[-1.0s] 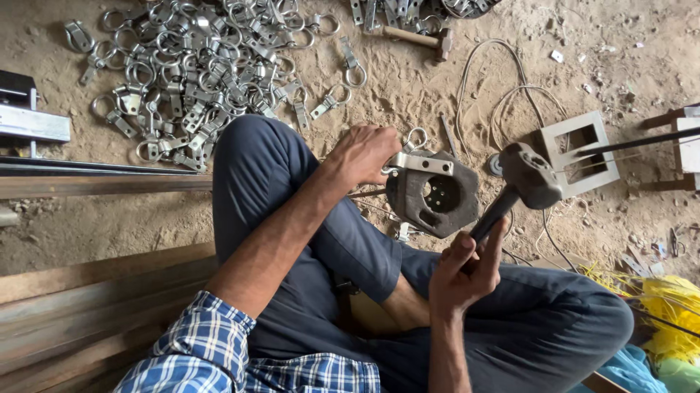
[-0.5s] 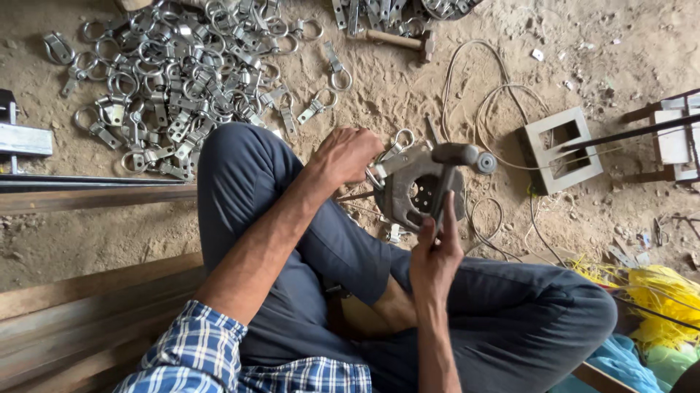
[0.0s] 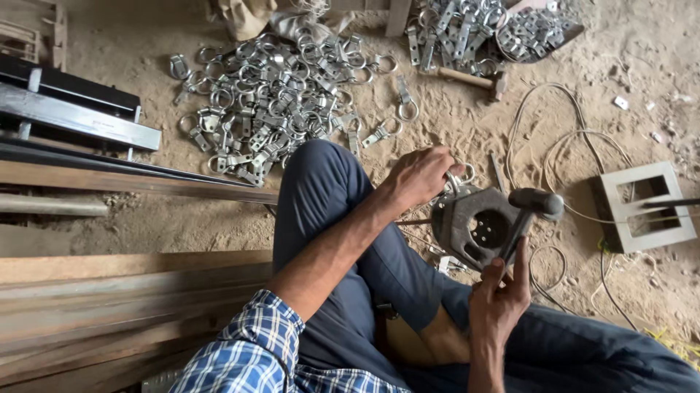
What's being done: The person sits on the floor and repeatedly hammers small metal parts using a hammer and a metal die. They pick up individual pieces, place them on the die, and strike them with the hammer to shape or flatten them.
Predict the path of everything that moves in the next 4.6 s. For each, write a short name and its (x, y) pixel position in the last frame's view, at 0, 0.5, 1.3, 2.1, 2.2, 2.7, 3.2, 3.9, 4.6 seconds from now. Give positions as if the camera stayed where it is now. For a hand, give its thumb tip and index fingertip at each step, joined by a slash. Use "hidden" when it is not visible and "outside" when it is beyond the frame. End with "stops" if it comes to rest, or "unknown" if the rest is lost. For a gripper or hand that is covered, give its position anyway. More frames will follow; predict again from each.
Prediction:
dark steel hammer: (523, 221) (508, 222) (509, 220) (507, 218) (506, 219) (507, 217) (512, 220) (517, 216) (540, 202)
steel ring with flat strap: (453, 180) (469, 143) (471, 140) (475, 149) (477, 152) (480, 156) (456, 172) (459, 178) (457, 178)
left hand: (450, 167)/(443, 168) (436, 117)/(435, 142) (427, 102)/(436, 140) (438, 110)/(470, 137) (441, 114)/(474, 139) (448, 118)/(478, 144) (429, 146)/(430, 162) (450, 173)/(436, 166) (445, 148)/(443, 152)
right hand: (495, 259)/(524, 238) (488, 258)/(514, 238) (488, 257)/(514, 237) (486, 259)/(510, 235) (486, 258)/(510, 236) (486, 257)/(510, 235) (488, 254)/(514, 237) (490, 254)/(519, 232) (507, 249)/(538, 224)

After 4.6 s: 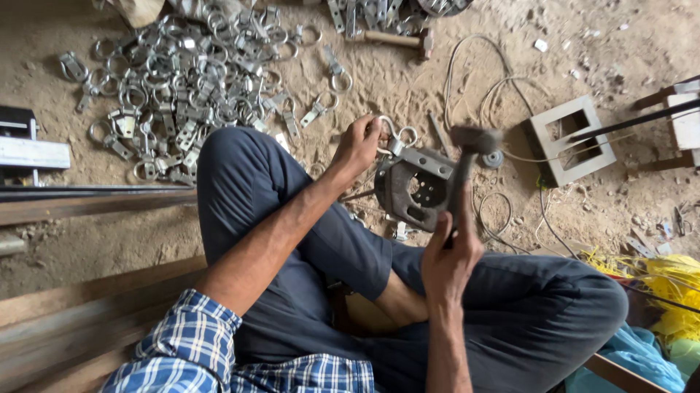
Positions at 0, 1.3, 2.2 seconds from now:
dark steel hammer: (467, 159) (428, 166) (426, 177)
left hand: (378, 119)/(378, 124) (387, 122)/(393, 137) (389, 131)/(393, 142)
right hand: (445, 212)/(468, 182) (419, 215)/(436, 178) (419, 221)/(434, 190)

